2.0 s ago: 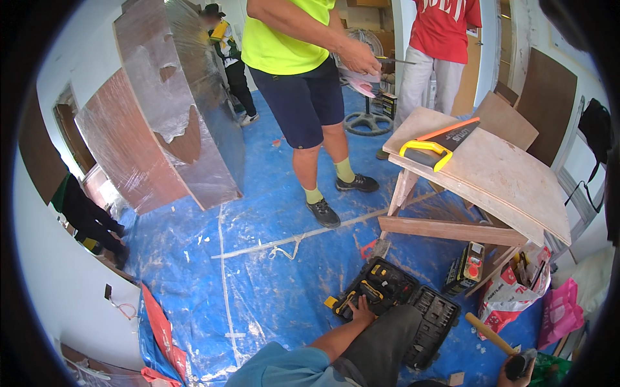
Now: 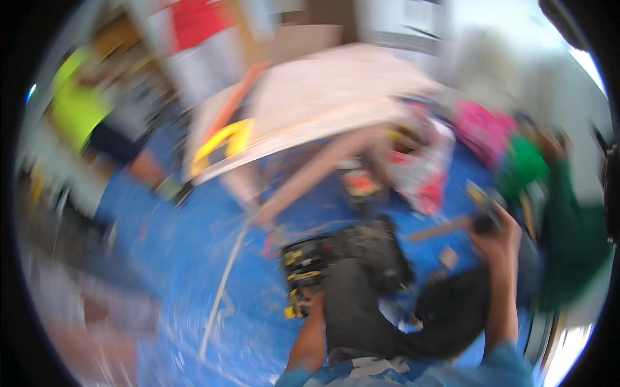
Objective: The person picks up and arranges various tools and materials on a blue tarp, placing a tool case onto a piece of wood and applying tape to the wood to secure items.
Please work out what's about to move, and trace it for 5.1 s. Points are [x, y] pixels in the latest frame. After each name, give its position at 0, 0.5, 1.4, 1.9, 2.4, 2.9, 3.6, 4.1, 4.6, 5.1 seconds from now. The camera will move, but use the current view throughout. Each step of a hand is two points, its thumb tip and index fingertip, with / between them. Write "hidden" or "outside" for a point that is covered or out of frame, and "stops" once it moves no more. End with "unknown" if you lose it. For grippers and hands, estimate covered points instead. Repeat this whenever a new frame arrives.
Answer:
black rubber mallet with wooden handle: [479, 224] [486, 237] [484, 223] [507, 219] [535, 185] hidden hidden hidden hidden hidden
black Lotus tool case: [341, 253] [354, 264] [350, 267] [348, 266] [344, 265] [343, 271] [346, 271] [347, 274] [351, 280] [351, 283]
left hand: [332, 295]/[324, 292] [321, 296]/[311, 292] [330, 293]/[318, 287] [334, 300]/[328, 296] [325, 300]/[322, 297] [327, 310]/[325, 299] [325, 306]/[312, 295] [291, 297]/[291, 301] [304, 323]/[301, 325] [307, 330]/[310, 331]
right hand: [495, 212]/[486, 208] [504, 226]/[491, 223] [502, 212]/[491, 210] [517, 225]/[517, 202] [515, 217]/[527, 203] [458, 272]/[459, 247] [463, 274]/[460, 259] [411, 264]/[419, 259] [408, 264]/[410, 256] [413, 265]/[409, 255]

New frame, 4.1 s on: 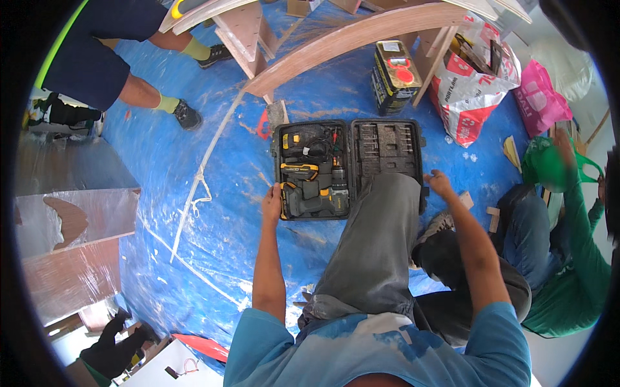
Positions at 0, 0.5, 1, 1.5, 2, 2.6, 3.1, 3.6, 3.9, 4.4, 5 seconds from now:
black Lotus tool case: [349, 166] [353, 175] [353, 179] [359, 178] [354, 171] [320, 183] stops
left hand: [278, 184]/[278, 188] [289, 218]/[285, 218] [291, 227]/[294, 228] [332, 219]/[329, 206] [406, 178]/[397, 170] [344, 187]/[358, 178] [300, 233]/[302, 236] [305, 197]/[297, 202] [281, 195]/[282, 195] [302, 178]/[283, 194] [293, 184]/[281, 198]
right hand: [424, 176]/[433, 174] [427, 178]/[429, 168] [432, 182]/[428, 167] [433, 186]/[434, 173] [431, 167]/[433, 153] [346, 213]/[364, 181] [342, 235]/[332, 217] [345, 229]/[332, 212] [332, 221]/[310, 195] [368, 143]/[371, 135] [337, 160]/[316, 136]

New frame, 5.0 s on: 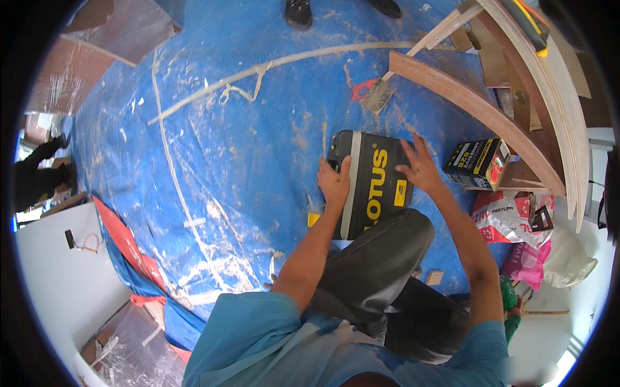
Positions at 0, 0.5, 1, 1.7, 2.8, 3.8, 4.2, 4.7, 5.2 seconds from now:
black Lotus tool case: [371, 184] [365, 181] [366, 183] [367, 177] [360, 166] [361, 161] [356, 156] [344, 159] [362, 181]
hand saw with yellow handle and orange blade guard: [528, 24] [528, 24] [528, 24] [528, 24] [581, 214] [552, 295] [541, 303] [536, 269] [466, 268]
left hand: [351, 160]/[321, 158] [329, 140]/[327, 126] [329, 142]/[332, 133] [323, 132]/[328, 135] [323, 123]/[325, 134] [333, 125]/[330, 130] [319, 116]/[319, 125] [320, 126]/[322, 125] [314, 154]/[315, 153]
right hand: [399, 176]/[403, 144] [354, 209]/[357, 162] [337, 205]/[345, 163] [336, 205]/[352, 164] [552, 246]/[566, 240] [506, 322]/[524, 323] [500, 330]/[516, 330] [505, 305]/[517, 300] [452, 290]/[461, 281]

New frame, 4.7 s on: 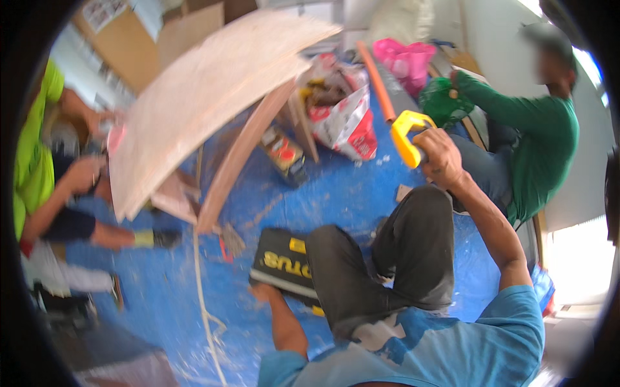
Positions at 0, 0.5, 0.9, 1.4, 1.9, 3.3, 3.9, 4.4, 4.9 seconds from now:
black Lotus tool case: [287, 266] [303, 260] [304, 256] [301, 259] stops
hand saw with yellow handle and orange blade guard: [395, 106] [407, 169] [404, 170] [404, 165] stops
left hand: [255, 279]/[256, 275] [273, 291]/[275, 288] [323, 303]/[328, 303] [338, 299]/[329, 303] [333, 297]/[329, 299] [328, 297]/[324, 297] [325, 307]/[326, 299] [329, 304]/[328, 300] [333, 292]/[332, 295]
right hand: [430, 153]/[424, 140] [427, 186]/[419, 175] [425, 182]/[417, 176] [398, 170]/[387, 165] [371, 230]/[361, 224] [363, 237]/[353, 232] [371, 226]/[364, 221] [373, 226]/[366, 221] [366, 230]/[360, 225]

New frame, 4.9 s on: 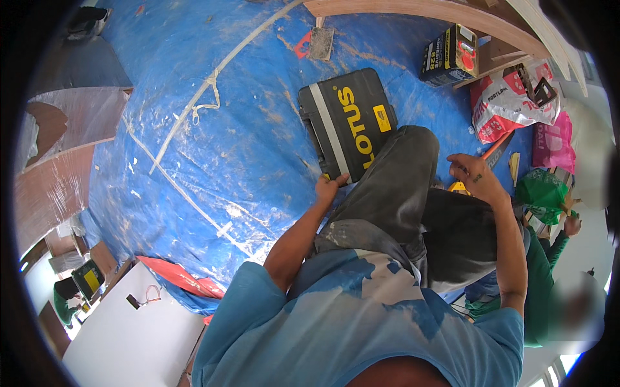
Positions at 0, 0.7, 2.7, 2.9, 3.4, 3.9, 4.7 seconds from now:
black Lotus tool case: [348, 123] [364, 115] [364, 115] [332, 111] [333, 118] [378, 134] hidden
roll of masking tape: hidden hidden [511, 223] [509, 170] [380, 142] [440, 169] hidden
left hand: [345, 175]/[338, 177] [369, 115]/[356, 112] [394, 113]/[388, 102] [307, 127]/[302, 134] [295, 132]/[302, 133] [321, 135]/[327, 137] outside
right hand: [455, 172]/[453, 161] [518, 133]/[520, 125] [523, 224]/[526, 206] [514, 168]/[512, 156] [381, 130]/[370, 129] [430, 153]/[431, 161] unknown

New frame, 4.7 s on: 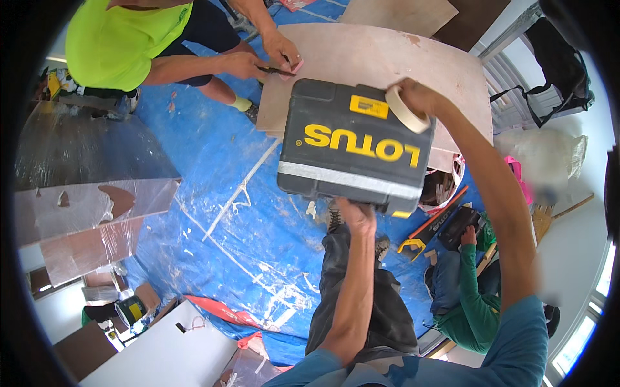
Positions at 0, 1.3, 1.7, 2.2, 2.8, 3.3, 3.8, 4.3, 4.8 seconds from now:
black Lotus tool case: [355, 145] [370, 124] stops
roll of masking tape: [408, 108] [567, 283] hidden hidden outside outside outside [461, 377] outside
left hand: [335, 189]/[344, 175] [347, 173]/[339, 164] unknown
right hand: [391, 98]/[386, 96] [549, 323]/[570, 270] unknown

